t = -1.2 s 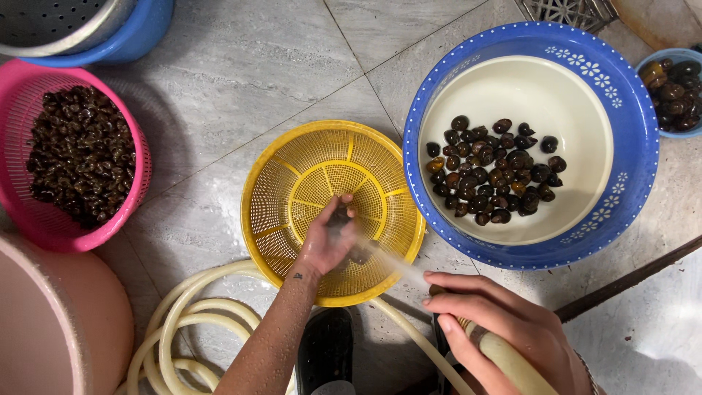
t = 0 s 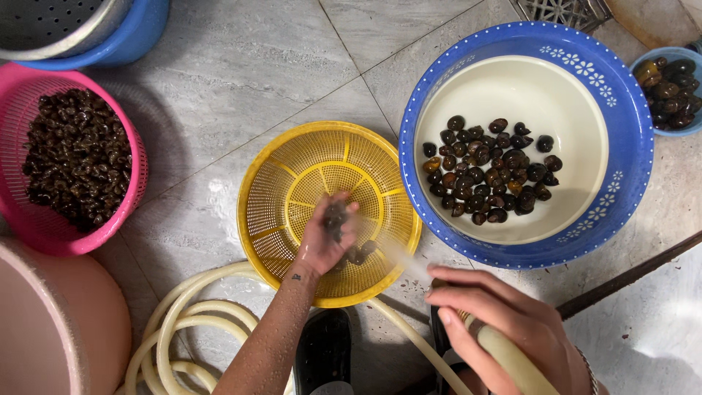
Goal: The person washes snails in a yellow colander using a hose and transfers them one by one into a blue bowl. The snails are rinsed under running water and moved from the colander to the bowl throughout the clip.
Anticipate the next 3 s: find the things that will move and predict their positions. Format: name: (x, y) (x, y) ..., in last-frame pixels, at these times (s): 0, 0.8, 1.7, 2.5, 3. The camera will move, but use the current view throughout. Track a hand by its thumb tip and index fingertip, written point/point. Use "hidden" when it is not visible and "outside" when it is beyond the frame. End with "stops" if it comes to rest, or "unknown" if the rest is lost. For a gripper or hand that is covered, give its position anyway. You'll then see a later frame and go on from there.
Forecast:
cream rubber hose: (497, 346) (509, 348) (495, 345) (489, 339) (481, 335)
handful of dark snails: (335, 217) (352, 214) (415, 183) hidden hidden
left hand: (328, 196)/(348, 198) (352, 201)/(365, 201) (398, 158)/(420, 154) (385, 256)/(378, 229) (393, 256)/(390, 254)
right hand: (446, 312)/(427, 300) (459, 310)/(441, 297) (449, 308)/(440, 294) (440, 305)/(426, 295) (433, 306)/(417, 293)

